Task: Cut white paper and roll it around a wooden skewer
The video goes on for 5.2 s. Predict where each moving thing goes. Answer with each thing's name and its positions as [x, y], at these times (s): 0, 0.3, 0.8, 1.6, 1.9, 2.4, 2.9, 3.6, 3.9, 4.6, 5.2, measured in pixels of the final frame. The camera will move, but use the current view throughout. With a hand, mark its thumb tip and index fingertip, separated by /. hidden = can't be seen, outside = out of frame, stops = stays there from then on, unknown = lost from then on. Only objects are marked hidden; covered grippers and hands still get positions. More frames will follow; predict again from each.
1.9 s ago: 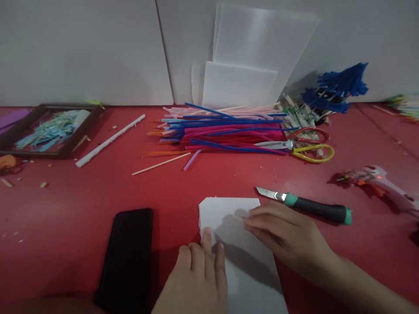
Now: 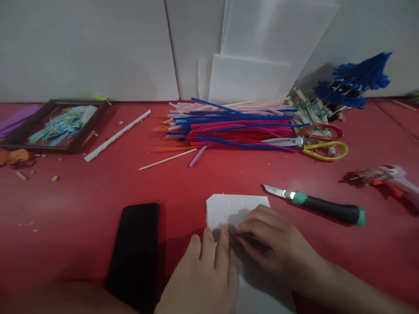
white paper sheet: [247, 255] [247, 255] [248, 254] [233, 238] [221, 221] [217, 225] [225, 239] [235, 254] stops
short wooden skewer piece: [234, 234] [234, 234] [241, 236] hidden hidden hidden [247, 217] [253, 227] [253, 226] [248, 230] [249, 230]
left hand: [234, 275]/[234, 243] [233, 278]/[235, 243] [236, 275]/[245, 260] [255, 294]/[255, 236] [246, 272]/[263, 236] [232, 256]/[248, 197] [205, 242]/[220, 216] [223, 280]/[234, 258] [218, 282]/[233, 257] [230, 283]/[237, 255] [238, 281]/[236, 253]
right hand: [242, 230]/[241, 241] [242, 231]/[240, 241] [248, 221]/[238, 205] [262, 248]/[260, 219] [259, 268]/[248, 236] [250, 239]/[238, 248] [258, 215]/[247, 221] [257, 232]/[258, 217] [258, 229]/[256, 222] [254, 233]/[253, 221] [254, 233]/[253, 221]

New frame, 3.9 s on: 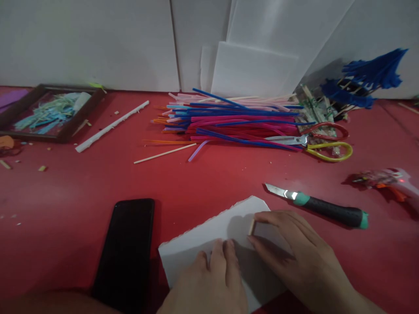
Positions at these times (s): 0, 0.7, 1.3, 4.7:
left hand: [212, 283]/[228, 257] [225, 284]/[233, 255] [233, 283]/[233, 254] unknown
right hand: [257, 229]/[255, 222] [253, 234]/[252, 221] [253, 233]/[252, 221] [309, 229]/[306, 227]

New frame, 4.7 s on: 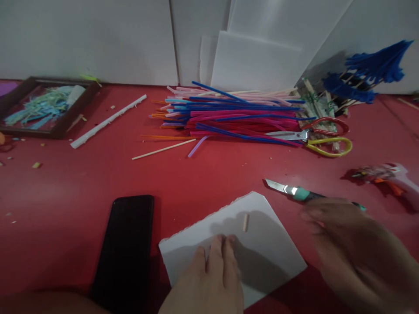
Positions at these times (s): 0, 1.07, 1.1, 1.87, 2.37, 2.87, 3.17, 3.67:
white paper sheet: [231, 249] [231, 250] [231, 250] [224, 239] [224, 237] [341, 155] [235, 214] [250, 243]
short wooden skewer piece: [245, 222] [245, 222] [245, 222] [249, 219] [258, 218] [264, 207] [268, 201] [274, 190]
right hand: [309, 223]/[308, 221] [305, 227]/[306, 224] [305, 227]/[305, 223] [281, 214]/[268, 210] [266, 211]/[264, 222] [348, 176]/[340, 174] [330, 180]/[322, 180] [285, 196]/[279, 193]

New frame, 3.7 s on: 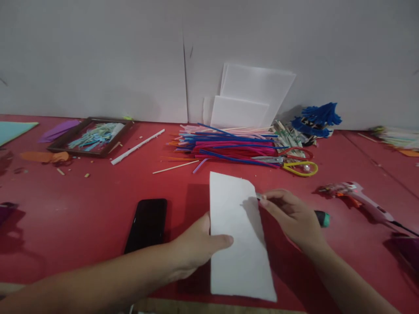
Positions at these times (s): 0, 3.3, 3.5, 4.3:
white paper sheet: [238, 234] [247, 249] [248, 253] [231, 248]
short wooden skewer piece: [259, 199] [226, 219] [226, 217] [227, 209]
right hand: [261, 199]/[261, 200] [230, 212]/[222, 215] [231, 210]/[224, 213] [232, 205]/[227, 209]

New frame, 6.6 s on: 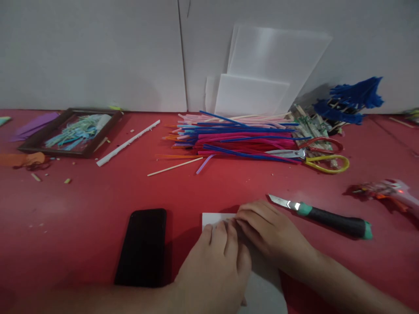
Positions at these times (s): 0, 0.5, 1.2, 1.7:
black and green utility knife: [320, 215] [320, 215] [297, 216] [278, 217]
left hand: [245, 296]/[237, 237] [246, 293]/[238, 239] [248, 296]/[240, 240] [249, 289]/[242, 241]
right hand: [244, 218]/[234, 221] [298, 185]/[300, 173] unknown

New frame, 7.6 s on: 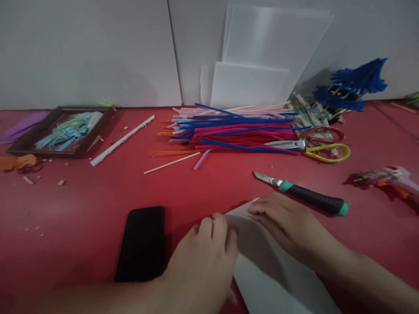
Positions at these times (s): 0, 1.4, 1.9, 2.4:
white paper sheet: [270, 262] [281, 246] [283, 252] [283, 251]
short wooden skewer piece: hidden [234, 230] [235, 239] [233, 234]
left hand: [226, 283]/[228, 233] [231, 294]/[249, 276] unknown
right hand: [256, 211]/[249, 216] [243, 220]/[232, 233] [241, 238]/[230, 239] [241, 231]/[230, 239]

